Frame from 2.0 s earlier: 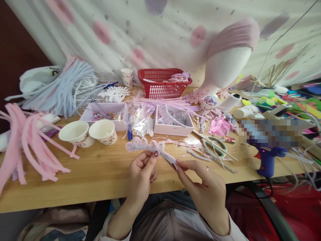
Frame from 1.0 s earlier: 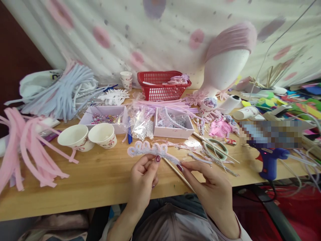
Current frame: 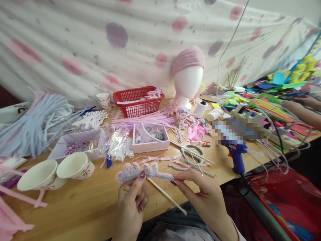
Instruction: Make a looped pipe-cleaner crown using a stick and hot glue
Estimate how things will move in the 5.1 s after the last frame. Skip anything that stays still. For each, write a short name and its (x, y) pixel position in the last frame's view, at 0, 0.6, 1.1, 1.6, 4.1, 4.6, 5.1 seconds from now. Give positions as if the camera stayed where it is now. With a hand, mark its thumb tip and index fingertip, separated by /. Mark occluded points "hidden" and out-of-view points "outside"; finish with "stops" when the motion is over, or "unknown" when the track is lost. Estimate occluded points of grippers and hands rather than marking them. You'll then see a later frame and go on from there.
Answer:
pink and blue looped pipe-cleaner crown: (142, 173) (156, 156) (161, 149) (182, 143) hidden (162, 135) (163, 142)
thick wooden stick: (167, 195) (167, 195) (167, 195) (167, 195) (167, 195) (161, 185) (161, 192)
left hand: (151, 174)/(137, 191) (163, 158)/(152, 171) (139, 153)/(147, 142) (135, 148)/(131, 154) (150, 158)/(160, 129) (157, 179)/(161, 178) (150, 186)/(153, 188)
right hand: (176, 178)/(174, 180) (186, 159)/(187, 157) (189, 153)/(192, 153) (209, 145)/(210, 147) unknown

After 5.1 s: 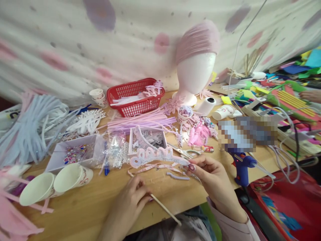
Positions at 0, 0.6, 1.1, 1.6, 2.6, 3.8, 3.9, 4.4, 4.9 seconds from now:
pink and blue looped pipe-cleaner crown: (158, 157) (151, 161) (135, 172) (130, 173) (133, 170) (133, 171) (134, 171) (126, 172) (121, 175)
thick wooden stick: (157, 201) (137, 186) (111, 183) stops
left hand: (146, 193)/(150, 195) (126, 186)/(130, 180) (137, 174)/(140, 184) (133, 175)/(135, 186) (141, 170)/(142, 182) (141, 172)/(143, 182) (141, 172)/(143, 182) (135, 175)/(135, 183) (131, 179)/(131, 186)
right hand: (189, 165)/(189, 164) (183, 167)/(185, 165) (164, 178)/(166, 174) (162, 177)/(158, 174) (160, 174)/(156, 173) (164, 173)/(159, 178) (165, 174)/(159, 178) (191, 164)/(191, 164) (191, 156)/(192, 161)

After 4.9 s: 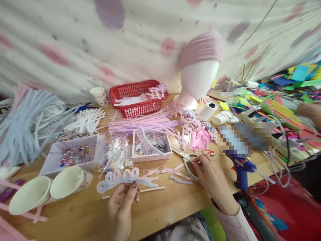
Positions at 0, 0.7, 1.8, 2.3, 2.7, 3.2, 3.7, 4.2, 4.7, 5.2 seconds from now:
pink and blue looped pipe-cleaner crown: (125, 179) (137, 180) (136, 188) (138, 182) (135, 173) (134, 171) (136, 167) (147, 170) stops
scissors with pale green handles: (187, 161) (187, 161) (187, 161) (189, 161) (207, 178) (221, 151) (194, 179) (183, 184) (180, 180) (180, 178)
thin wooden skewer: (190, 159) (190, 159) (191, 143) stops
left hand: (136, 184)/(135, 192) (147, 186)/(146, 194) (148, 193)/(146, 205) (149, 188)/(147, 196) (146, 178)/(145, 183) (144, 179)/(142, 184) (147, 171)/(143, 186) (157, 173)/(152, 185) (158, 174)/(154, 184) (159, 174)/(153, 181)
right hand: (194, 161)/(194, 165) (198, 161)/(197, 165) (201, 140)/(198, 141) (199, 167)/(193, 163) (216, 190)/(214, 186) (216, 160)/(210, 160) (189, 187)/(187, 178) (176, 194)/(178, 179) (174, 186)/(181, 175) (175, 182)/(183, 177)

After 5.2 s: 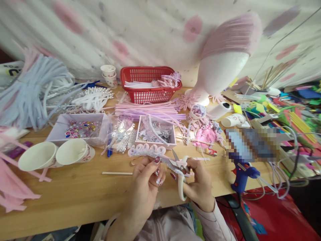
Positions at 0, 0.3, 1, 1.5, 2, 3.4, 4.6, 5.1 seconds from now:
pink and blue looped pipe-cleaner crown: (153, 153) (151, 154) (123, 157) (131, 157) (145, 158) (142, 157) (156, 157) (129, 154)
scissors with pale green handles: (181, 169) (181, 169) (192, 168) (199, 168) (195, 178) (173, 175) (178, 180) (196, 171)
left hand: (163, 160)/(156, 167) (162, 159)/(153, 169) (136, 161)/(128, 178) (143, 162)/(135, 175) (144, 160)/(142, 165) (151, 169)/(147, 173) (163, 171)/(165, 174) (140, 163)/(139, 163)
right hand: (175, 172)/(184, 169) (177, 169)/(185, 172) (193, 174)/(194, 169) (200, 175)/(201, 167) (189, 184)/(185, 178) (176, 179)/(175, 172) (181, 184)/(176, 174) (197, 176)/(197, 168)

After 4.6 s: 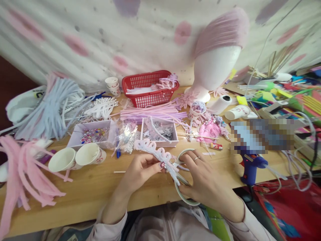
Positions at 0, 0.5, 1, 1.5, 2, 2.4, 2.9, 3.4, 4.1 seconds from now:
pink and blue looped pipe-cleaner crown: (158, 153) (134, 152) (140, 152) (149, 154) (147, 154) (147, 154) (148, 155) (148, 158) (149, 159)
scissors with pale green handles: (182, 174) (200, 166) (202, 157) (203, 154) stops
left hand: (166, 164)/(168, 167) (144, 158)/(143, 160) (152, 158)/(151, 162) (159, 158)/(159, 165) (158, 158)/(158, 166) (158, 157)/(157, 166) (159, 157)/(158, 167) (160, 160)/(160, 170) (161, 161)/(161, 170)
right hand: (185, 177)/(179, 169) (202, 170)/(201, 162) (206, 161)/(203, 155) (169, 166)/(171, 158) (169, 164)/(172, 159) (169, 165)/(173, 161) (171, 164)/(173, 163) (174, 165)/(175, 165) (176, 166)/(177, 165)

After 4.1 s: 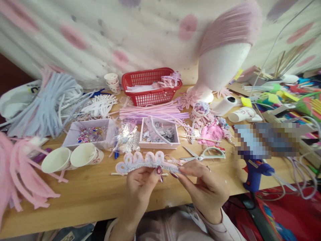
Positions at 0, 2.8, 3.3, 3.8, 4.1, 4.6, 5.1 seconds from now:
pink and blue looped pipe-cleaner crown: (148, 163) (167, 148) (167, 152) (166, 151) (165, 153) (164, 151) (162, 151)
right hand: (177, 172)/(179, 171) (191, 161)/(191, 162) (191, 161)/(192, 163) (192, 162)/(196, 163) (191, 163)/(195, 163) (190, 163)/(194, 163) (186, 164)/(190, 163)

